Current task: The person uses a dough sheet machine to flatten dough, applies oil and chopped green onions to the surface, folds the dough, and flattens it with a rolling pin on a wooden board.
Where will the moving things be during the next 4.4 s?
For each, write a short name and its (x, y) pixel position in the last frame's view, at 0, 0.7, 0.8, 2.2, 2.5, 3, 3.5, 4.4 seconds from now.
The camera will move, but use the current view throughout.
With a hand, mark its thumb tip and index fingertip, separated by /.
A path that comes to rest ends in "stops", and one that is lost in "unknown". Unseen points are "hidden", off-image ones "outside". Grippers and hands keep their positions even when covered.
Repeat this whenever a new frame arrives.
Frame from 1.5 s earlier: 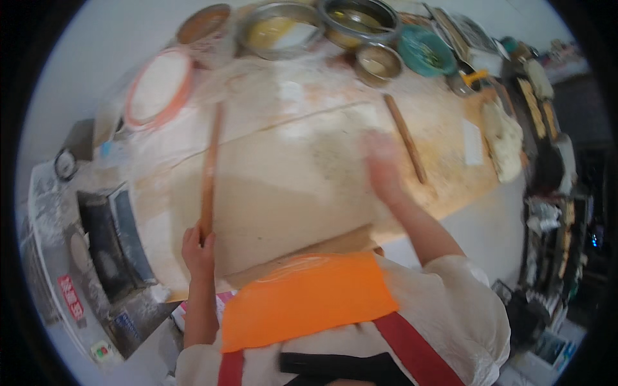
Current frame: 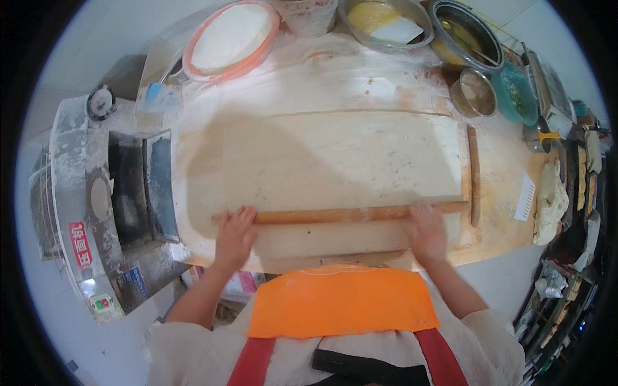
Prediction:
long wooden rolling pin: (340, 215) (342, 207) (341, 207) (332, 103) (337, 102) stops
teal utility knife: hidden hidden hidden hidden (558, 153) (558, 153) (547, 144) (514, 192)
left hand: (252, 228)/(245, 201) (246, 196)/(230, 171) (251, 203)/(235, 178) (242, 100)/(241, 95) (246, 106)/(245, 101) (368, 155)/(371, 127) (407, 177)/(413, 145) (427, 176)/(427, 148)
right hand: (407, 227)/(418, 200) (406, 188)/(424, 162) (399, 197)/(417, 171) (335, 103)/(342, 95) (335, 112)/(339, 103) (438, 136)/(441, 123) (549, 150)/(551, 146) (500, 205)/(508, 194)

